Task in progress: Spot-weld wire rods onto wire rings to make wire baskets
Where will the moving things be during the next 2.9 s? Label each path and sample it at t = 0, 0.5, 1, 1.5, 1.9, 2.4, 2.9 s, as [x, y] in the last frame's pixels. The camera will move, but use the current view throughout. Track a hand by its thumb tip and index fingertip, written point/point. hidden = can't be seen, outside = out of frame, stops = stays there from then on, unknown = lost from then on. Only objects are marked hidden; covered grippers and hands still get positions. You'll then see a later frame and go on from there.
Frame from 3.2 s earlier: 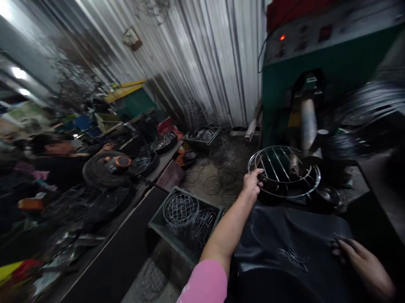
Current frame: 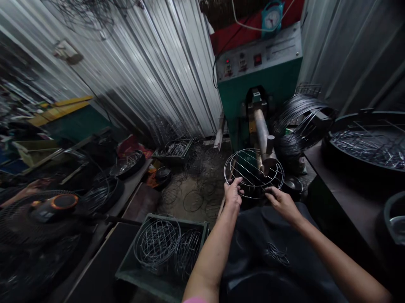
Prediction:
left hand: [242, 177]/[232, 180] [246, 172]/[236, 176] [247, 169]/[238, 174] [245, 171]/[239, 177] [246, 172]/[237, 178] [248, 173]/[240, 180] [248, 172]/[243, 180]
right hand: [264, 193]/[263, 193] [269, 186]/[267, 186] [268, 181]/[266, 183] [301, 214]/[298, 212] [269, 187]/[265, 187] [268, 185]/[264, 184] [268, 181]/[264, 182]

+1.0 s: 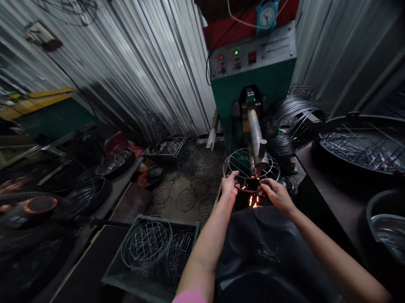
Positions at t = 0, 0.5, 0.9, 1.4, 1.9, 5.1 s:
round wire basket: [251, 170] [249, 171] [249, 169] [250, 169] [250, 172] [244, 178]
small bunch of short wire rods: hidden [295, 215] hidden hidden hidden [302, 245]
left hand: [239, 170]/[231, 175] [238, 172]/[231, 178] [238, 173]/[229, 179] [241, 174]/[233, 180] [241, 173]/[235, 181] [227, 176]/[222, 181]
right hand: [259, 183]/[258, 184] [291, 215]/[288, 212] [260, 189]/[257, 188] [260, 187]/[256, 185] [260, 182]/[256, 183] [302, 248]/[302, 248]

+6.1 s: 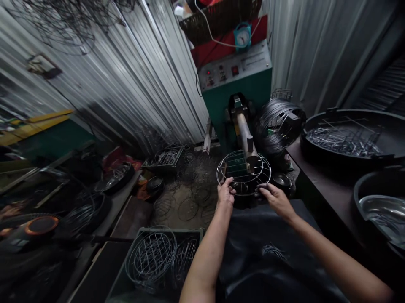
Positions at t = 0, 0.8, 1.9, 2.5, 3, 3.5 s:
right hand: [261, 187]/[259, 188] [254, 181]/[254, 183] [259, 177]/[258, 178] [254, 183]/[254, 184] [256, 180]/[255, 181] [267, 179]/[264, 179]

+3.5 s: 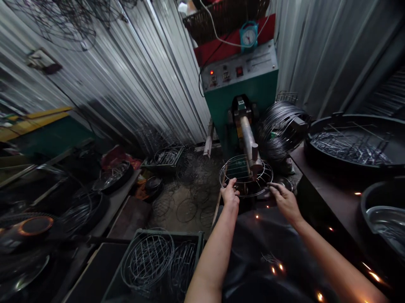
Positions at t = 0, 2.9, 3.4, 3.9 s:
round wire basket: [246, 175] [239, 181] stops
small bunch of short wire rods: hidden [324, 233] [321, 233] [315, 231]
right hand: [270, 187]/[267, 185] [325, 238]/[318, 233] [324, 238]/[317, 233] [319, 236]/[314, 231]

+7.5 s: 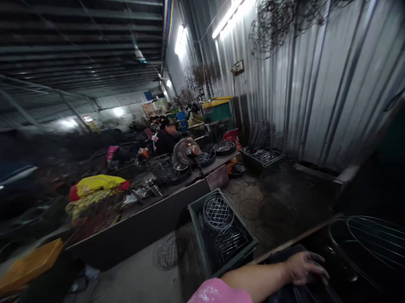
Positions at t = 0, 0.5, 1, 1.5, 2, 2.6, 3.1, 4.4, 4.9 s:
round wire basket: [373, 252] [373, 252] [373, 252] [366, 253] [368, 254] [399, 264] [400, 263] [394, 263] [392, 268]
left hand: [329, 274]/[326, 263] [331, 275]/[332, 266] [323, 232]/[329, 241] [359, 237]/[351, 241] [360, 243]/[351, 241] [377, 243]/[350, 235] [377, 242]/[347, 231] [370, 242]/[351, 241] [358, 233]/[345, 231]

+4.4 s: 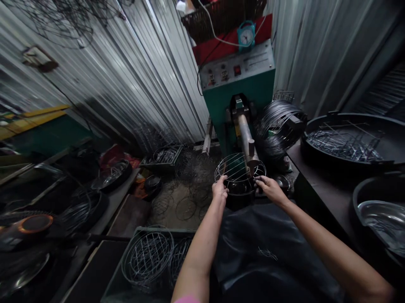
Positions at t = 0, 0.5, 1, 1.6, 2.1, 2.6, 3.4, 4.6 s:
right hand: [253, 178]/[253, 181] [296, 222]/[292, 222] [295, 225]/[289, 226] [259, 187]/[256, 187] [254, 184]/[251, 185] [254, 181]/[252, 182] [271, 251]/[269, 249] [282, 242]/[285, 245]

